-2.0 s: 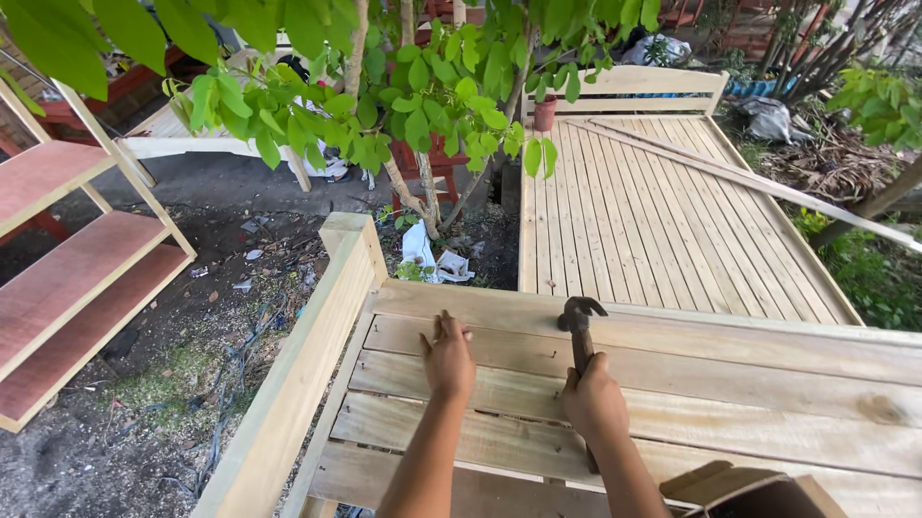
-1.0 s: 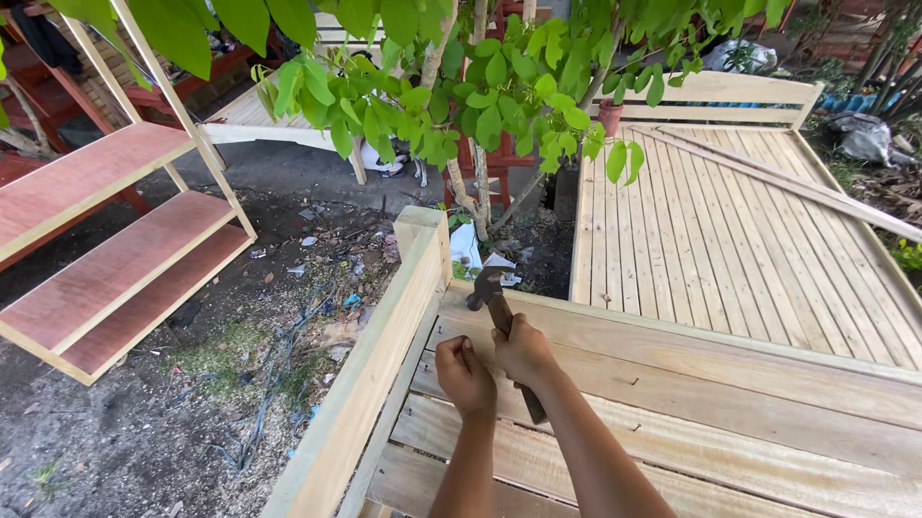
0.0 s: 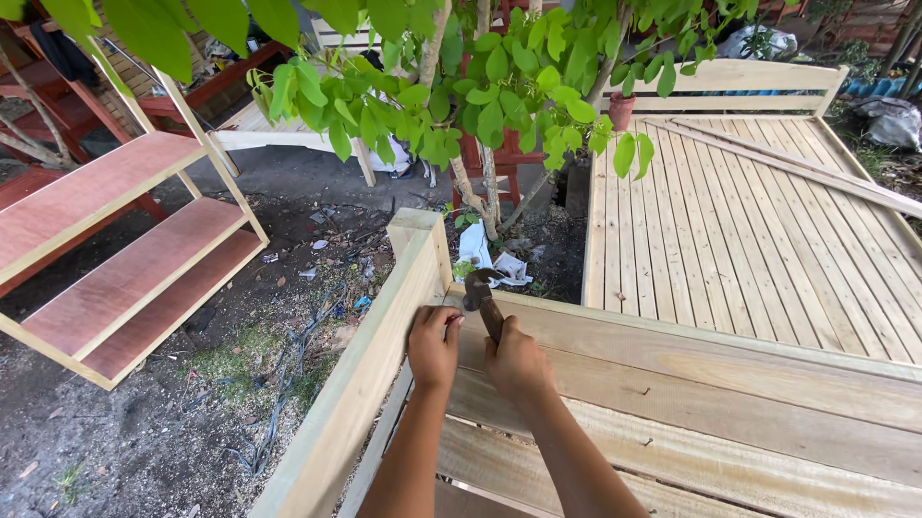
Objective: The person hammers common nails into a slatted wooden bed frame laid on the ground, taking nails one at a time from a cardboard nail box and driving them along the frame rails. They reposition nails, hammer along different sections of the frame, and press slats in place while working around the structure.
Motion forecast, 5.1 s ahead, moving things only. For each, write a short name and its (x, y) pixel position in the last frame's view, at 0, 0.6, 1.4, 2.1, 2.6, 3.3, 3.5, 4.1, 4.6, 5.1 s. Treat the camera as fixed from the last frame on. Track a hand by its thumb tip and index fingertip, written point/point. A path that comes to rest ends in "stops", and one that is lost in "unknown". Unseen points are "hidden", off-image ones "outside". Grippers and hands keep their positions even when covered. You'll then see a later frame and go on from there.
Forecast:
claw hammer with dark wooden handle: (491, 318) (501, 316) (482, 304) (495, 314) (480, 315) (514, 324) (521, 348) outside outside outside
small steel nail: (452, 319) (452, 297) stops
left hand: (458, 316)/(454, 311) (452, 299)/(444, 284) (453, 301)/(442, 286) (469, 333)/(467, 326) (484, 352)/(472, 326) (490, 347)/(480, 320) (490, 345)/(480, 315) outside outside outside
right hand: (489, 340)/(508, 333) (498, 336)/(515, 335) (476, 322)/(495, 320) (491, 335)/(509, 332) (474, 315)/(494, 313) (502, 331)/(517, 338) (505, 352)/(520, 363) outside outside outside

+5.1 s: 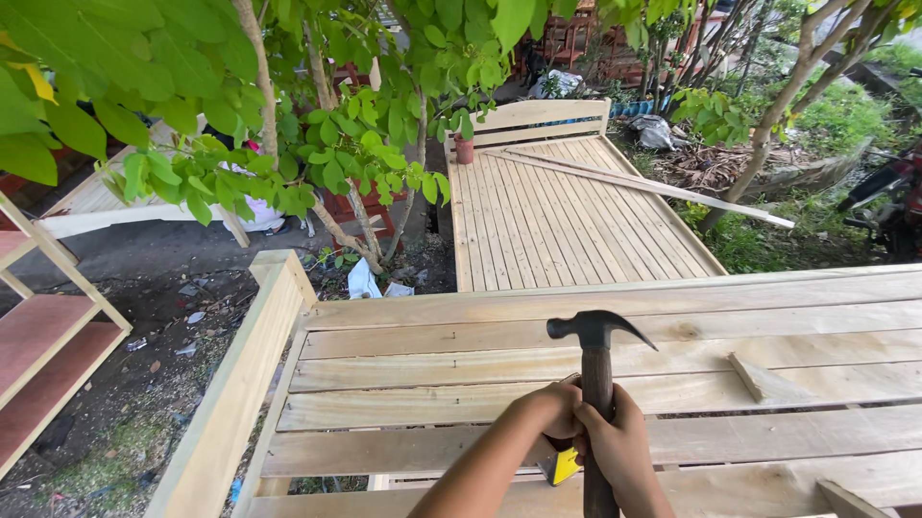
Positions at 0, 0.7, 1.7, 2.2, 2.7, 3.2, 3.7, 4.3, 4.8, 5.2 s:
claw hammer with dark wooden handle: (596, 388) (482, 334) (494, 342) (492, 341) (487, 321) (479, 309) (468, 317) (481, 328) (469, 321) (484, 358)
small steel nail: hidden (395, 333) (449, 306) stops
left hand: (576, 424)/(597, 434) (400, 330)/(396, 328) (453, 304)/(450, 301) (456, 308)/(454, 306) (454, 307)/(452, 306) (453, 306)/(451, 306) (454, 305)/(452, 305) (441, 328)/(436, 313) stops
right hand: (579, 403)/(581, 396) (469, 336)/(483, 340) (483, 342)/(495, 351) (480, 341)/(494, 347) (473, 324)/(487, 329) (463, 314)/(477, 317) (458, 323)/(473, 327) (470, 333)/(485, 337) (457, 325)/(473, 329) (470, 367)/(487, 372)

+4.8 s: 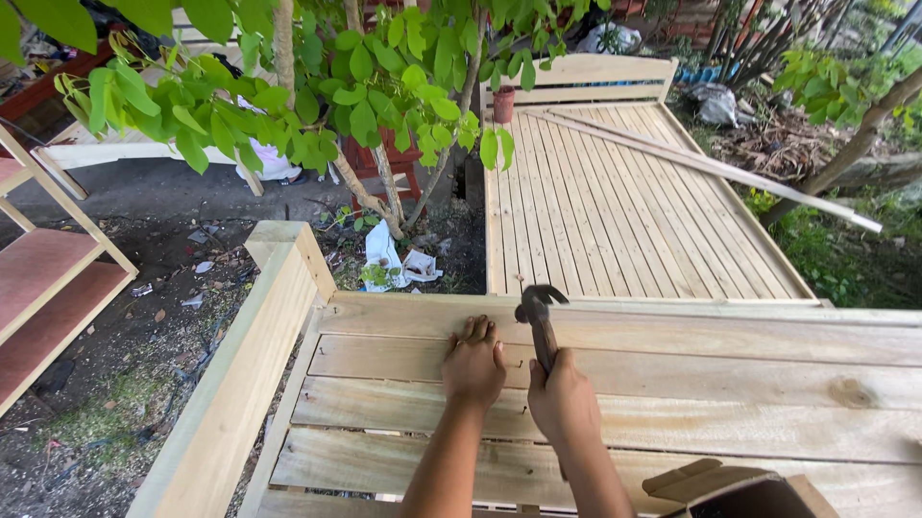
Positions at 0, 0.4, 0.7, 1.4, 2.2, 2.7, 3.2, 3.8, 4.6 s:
claw hammer with dark wooden handle: (545, 348) (561, 401) (563, 405) outside outside stops
left hand: (498, 343)/(491, 320) (499, 343)/(492, 319) (479, 395)/(480, 368) outside outside outside outside outside outside
right hand: (533, 358)/(553, 364) (547, 420)/(569, 427) (550, 433)/(572, 439) outside outside outside outside outside outside

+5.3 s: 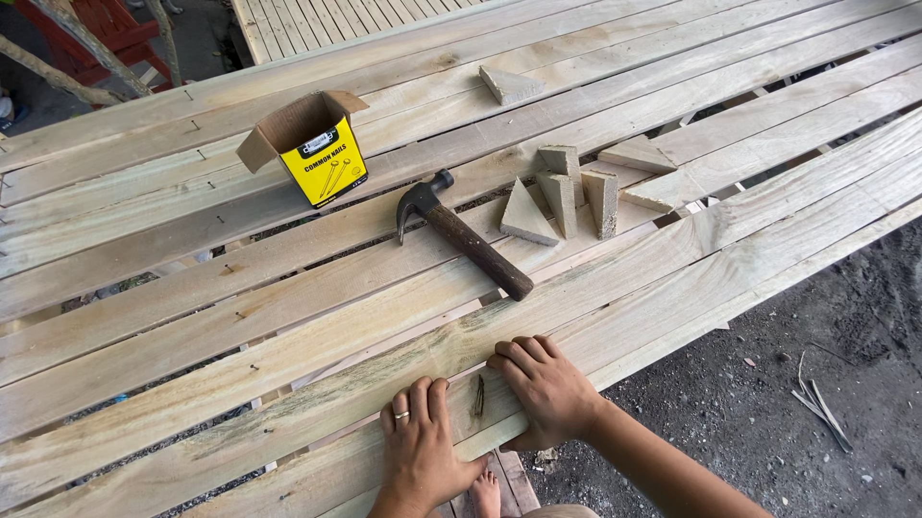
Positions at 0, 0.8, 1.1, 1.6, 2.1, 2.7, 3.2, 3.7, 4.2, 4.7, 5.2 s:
long wooden slat with dark knot: (612, 335) (627, 325) (625, 331) (622, 321) (642, 312) (660, 298) (665, 297) (666, 299) (685, 288) (706, 281) (707, 283)
left hand: (481, 460)/(440, 377) (470, 397)/(454, 335) (471, 390)/(462, 335) (590, 369)/(605, 337) (617, 344)/(632, 314) (605, 357)/(622, 314) (618, 334)/(626, 317) (608, 340)/(608, 339) (660, 325)/(646, 273) (697, 314)/(648, 275) (694, 347)/(658, 262)
right hand: (504, 445)/(492, 355) (488, 392)/(500, 351) (497, 377)/(499, 355) (651, 281)/(694, 251) (658, 283)/(712, 257) (711, 281)/(732, 252) (716, 280)/(763, 265) (705, 284)/(753, 268) (691, 279)/(695, 255) (686, 266)/(697, 257) (692, 263)/(700, 253)

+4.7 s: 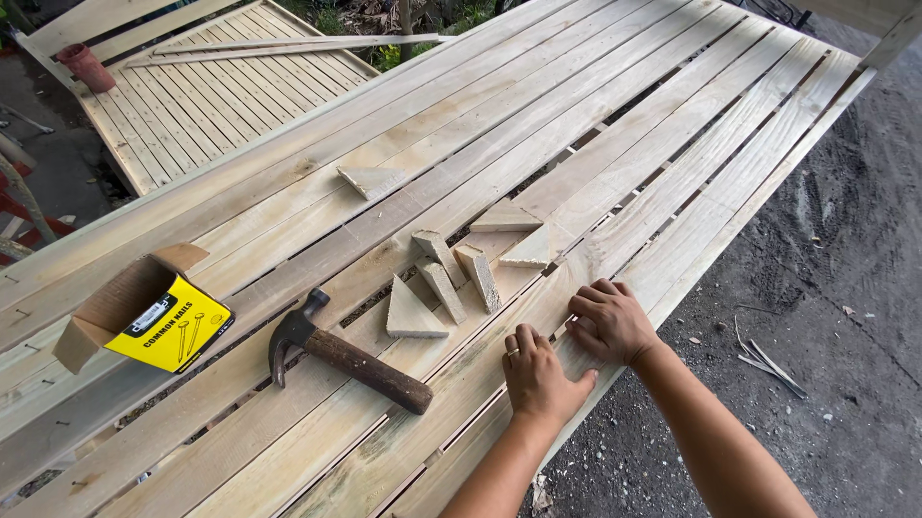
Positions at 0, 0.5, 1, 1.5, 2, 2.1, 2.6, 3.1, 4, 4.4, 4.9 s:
claw hammer with dark wooden handle: (349, 361) (349, 361) (349, 361) (349, 361) (349, 361) (349, 361) (349, 361) (349, 361) (323, 329) (312, 315) (312, 315)
long wooden slat with dark knot: (576, 361) (578, 362) (582, 359) (569, 379) (561, 392) (559, 390) (555, 392) (523, 414) outside outside outside
long wooden slat with grey-green streaks: (530, 319) (530, 319) (538, 311) (531, 320) (526, 332) (526, 331) (528, 332) (526, 333) (491, 362) (467, 373) (472, 377)
left hand: (594, 374)/(541, 343) (603, 405)/(548, 326) (576, 367)/(553, 327) (543, 369)/(507, 321) (541, 367)/(491, 319) (541, 358)/(492, 313) (542, 358)/(492, 323) (562, 409)/(537, 354) outside outside outside
right hand: (571, 328)/(578, 314) (574, 324)/(580, 311) (583, 311)/(585, 301) (590, 309)/(589, 304) (546, 332)/(538, 298) (541, 331)/(531, 294) (542, 330)/(536, 298) (541, 334)/(533, 298) (346, 371)/(310, 355) outside/(261, 501) outside/(304, 515)

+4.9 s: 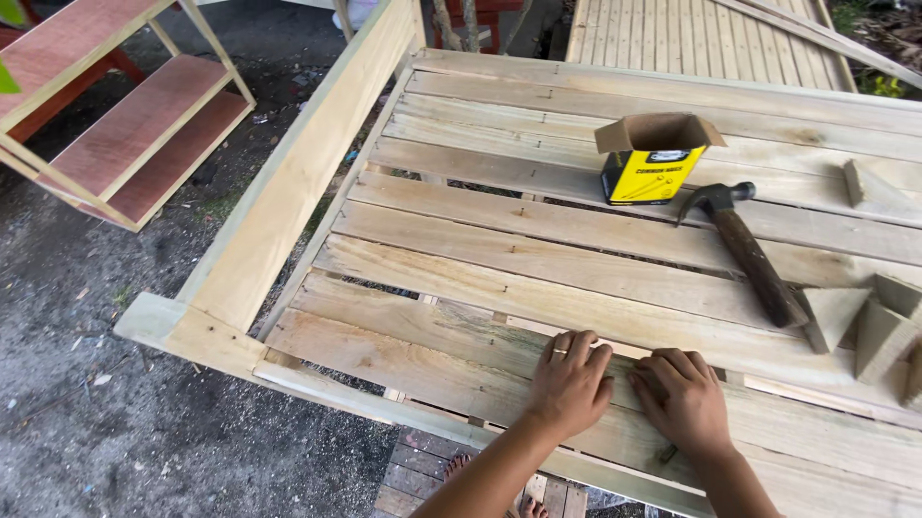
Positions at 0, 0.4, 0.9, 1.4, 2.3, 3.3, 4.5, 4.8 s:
long wooden slat with dark knot: (814, 482) (829, 503) (816, 500) (810, 495) (850, 505) (857, 360) (851, 367) (851, 367)
long wooden slat with grey-green streaks: (807, 429) (811, 436) (808, 437) (811, 424) (874, 439) (874, 439) (839, 473) (835, 494)
left hand: (608, 380)/(605, 350) (578, 427)/(576, 392) (583, 406)/(570, 370) (587, 410)/(576, 356) (620, 394)/(583, 394) (644, 256)/(612, 265) (638, 416)/(615, 374) (624, 439)/(613, 407)
right hand: (634, 378)/(642, 364) (650, 442)/(654, 416) (664, 415)/(677, 378) (652, 415)/(679, 370) (741, 426)/(755, 445) (777, 286)/(784, 307) (687, 413)/(708, 408) (685, 437)/(705, 431)

